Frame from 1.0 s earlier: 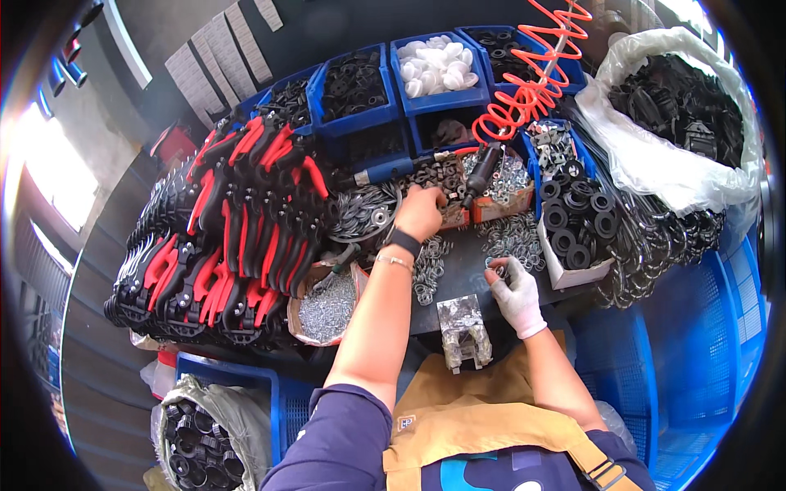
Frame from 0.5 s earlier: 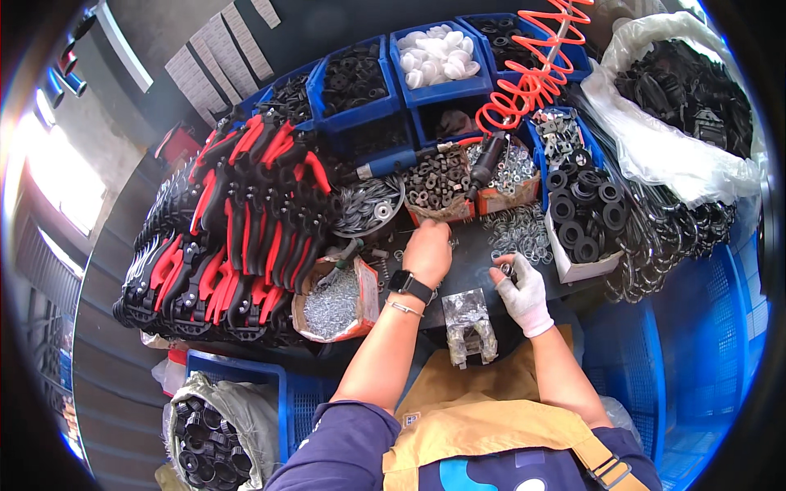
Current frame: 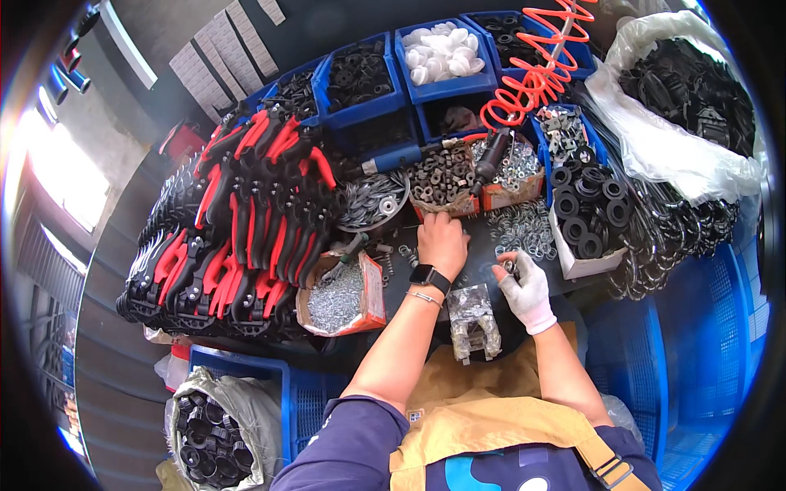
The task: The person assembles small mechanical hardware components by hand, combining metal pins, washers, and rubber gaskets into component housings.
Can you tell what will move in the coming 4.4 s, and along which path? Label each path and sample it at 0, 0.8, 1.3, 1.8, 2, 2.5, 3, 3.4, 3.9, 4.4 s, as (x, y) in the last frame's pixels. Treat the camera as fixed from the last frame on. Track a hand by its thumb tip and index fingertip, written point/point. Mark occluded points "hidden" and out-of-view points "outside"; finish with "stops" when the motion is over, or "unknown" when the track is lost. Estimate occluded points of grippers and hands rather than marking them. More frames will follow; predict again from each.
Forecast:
small dark metal bushing: (510, 266) (502, 262) (489, 235) (485, 239) hidden hidden hidden hidden hidden hidden
small dark metal bushing: hidden hidden hidden hidden hidden hidden hidden (509, 264) (505, 267) (492, 262)
small silver coil spring: hidden hidden hidden hidden hidden hidden hidden hidden (505, 261) (488, 257)
left hand: (465, 238)/(460, 230) (474, 234)/(482, 226) (480, 241)/(480, 227) (485, 217)/(489, 237) (492, 217)/(483, 238) (456, 278)/(466, 269) (487, 248)/(472, 209) (490, 240)/(487, 210) (500, 271)/(503, 255) (480, 262)/(479, 260)
right hand: (495, 270)/(501, 262) (495, 268)/(494, 264) (490, 233)/(490, 236) (497, 258)/(489, 250) (499, 242)/(494, 234) (498, 284)/(491, 272) (504, 281)/(507, 270) (510, 271)/(513, 256) (517, 230)/(496, 236) (498, 253)/(490, 254)

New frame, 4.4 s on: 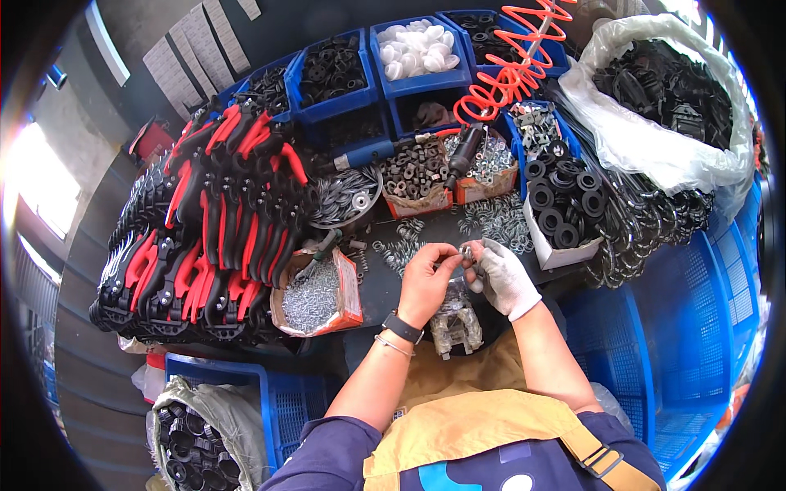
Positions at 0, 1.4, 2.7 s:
small dark metal bushing: (469, 255) (484, 240) (480, 251)
left hand: (457, 256)/(455, 254) (483, 250)/(487, 231) (454, 243)/(451, 243)
right hand: (475, 246)/(467, 248) (517, 203)/(479, 208) (467, 257)/(469, 231)

